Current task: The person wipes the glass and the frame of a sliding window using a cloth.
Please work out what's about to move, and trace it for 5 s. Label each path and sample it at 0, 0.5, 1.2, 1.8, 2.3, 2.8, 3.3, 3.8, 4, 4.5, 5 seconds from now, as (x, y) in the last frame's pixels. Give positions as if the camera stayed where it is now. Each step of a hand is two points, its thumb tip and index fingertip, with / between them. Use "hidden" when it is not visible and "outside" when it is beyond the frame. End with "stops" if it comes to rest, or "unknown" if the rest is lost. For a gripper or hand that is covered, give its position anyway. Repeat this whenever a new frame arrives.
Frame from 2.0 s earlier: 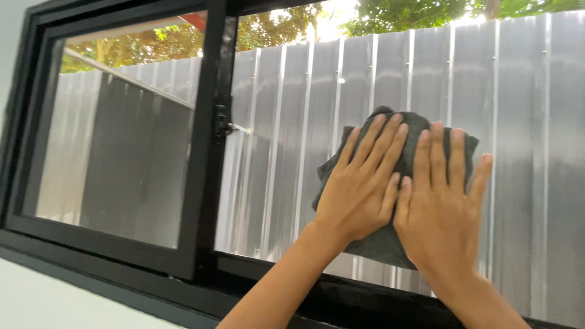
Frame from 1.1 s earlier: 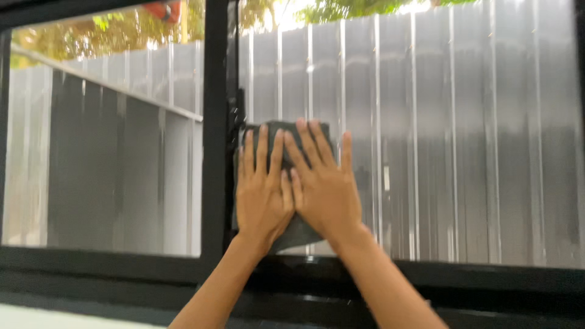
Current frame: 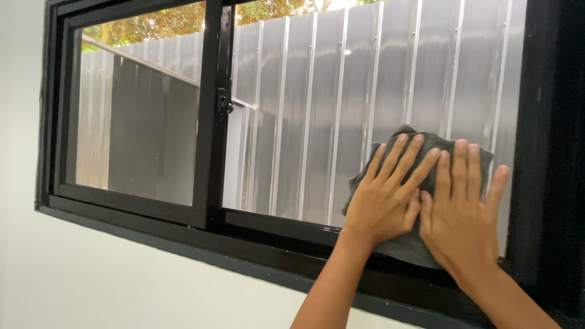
dark gray cloth: (420, 194) (299, 185) (295, 185) (429, 154) (446, 47) outside outside (377, 8) (351, 27) (399, 33) (457, 27)
left hand: (418, 197)/(438, 156) (300, 184)/(306, 146) (301, 185)/(303, 146) (438, 155)/(458, 101) (451, 35)/outside outside outside outside (354, 14)/outside (408, 13)/outside (485, 5)/outside
right hand: (425, 198)/(443, 156) (305, 183)/(312, 146) (305, 187)/(306, 152) (447, 153)/(460, 109) (461, 40)/outside outside outside outside (366, 17)/outside (439, 26)/outside (499, 23)/outside

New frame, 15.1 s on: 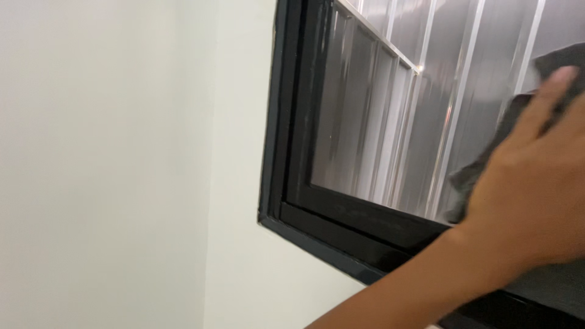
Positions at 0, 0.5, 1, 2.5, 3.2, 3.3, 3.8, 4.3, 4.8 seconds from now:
dark gray cloth: (535, 174) (462, 219) (464, 129) (253, 145) outside outside outside (334, 166) (369, 151)
left hand: outside (462, 196)/(460, 138) (495, 101)/(487, 35) (247, 122)/(240, 77) outside outside unknown

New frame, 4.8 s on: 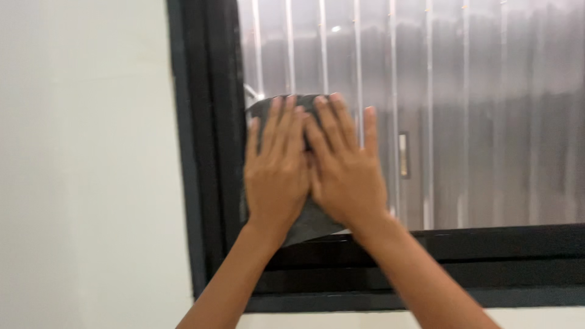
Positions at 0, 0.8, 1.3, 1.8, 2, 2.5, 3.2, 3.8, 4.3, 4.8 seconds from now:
dark gray cloth: (297, 168) (333, 174) (451, 153) (449, 102) (414, 91) (297, 107) (310, 93) (439, 68) (448, 10) (354, 16)
left hand: (301, 152)/(302, 114) (340, 159)/(328, 114) (470, 142)/(473, 85) (461, 89)/(479, 36) (428, 81)/(445, 26) (304, 84)/(311, 25) (319, 68)/(307, 14) (454, 50)/outside outside outside/(345, 1)
right hand: (308, 162)/(303, 119) (341, 160)/(339, 119) (471, 143)/(478, 93) (471, 89)/(489, 40) (439, 81)/(457, 27) (308, 83)/(320, 29) (333, 67)/(326, 27) (466, 47)/(475, 1) outside outside

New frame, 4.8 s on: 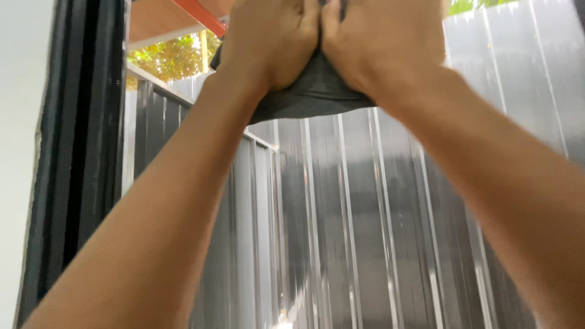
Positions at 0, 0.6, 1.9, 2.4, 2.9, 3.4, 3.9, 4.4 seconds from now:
dark gray cloth: (315, 46) (136, 44) (395, 80) (456, 172) (315, 235) (204, 233) (178, 216) (325, 224)
left hand: (316, 1)/(304, 32) outside (411, 55)/outside (468, 155)/(456, 86) (333, 232)/(346, 150) (226, 220)/(225, 162) (196, 200)/(188, 147) (339, 201)/(330, 132)
right hand: outside/(357, 12) outside (424, 58)/(433, 1) (485, 151)/(490, 82) (335, 232)/(326, 166) (223, 220)/(202, 170) (192, 202)/(182, 160) (345, 209)/(337, 145)

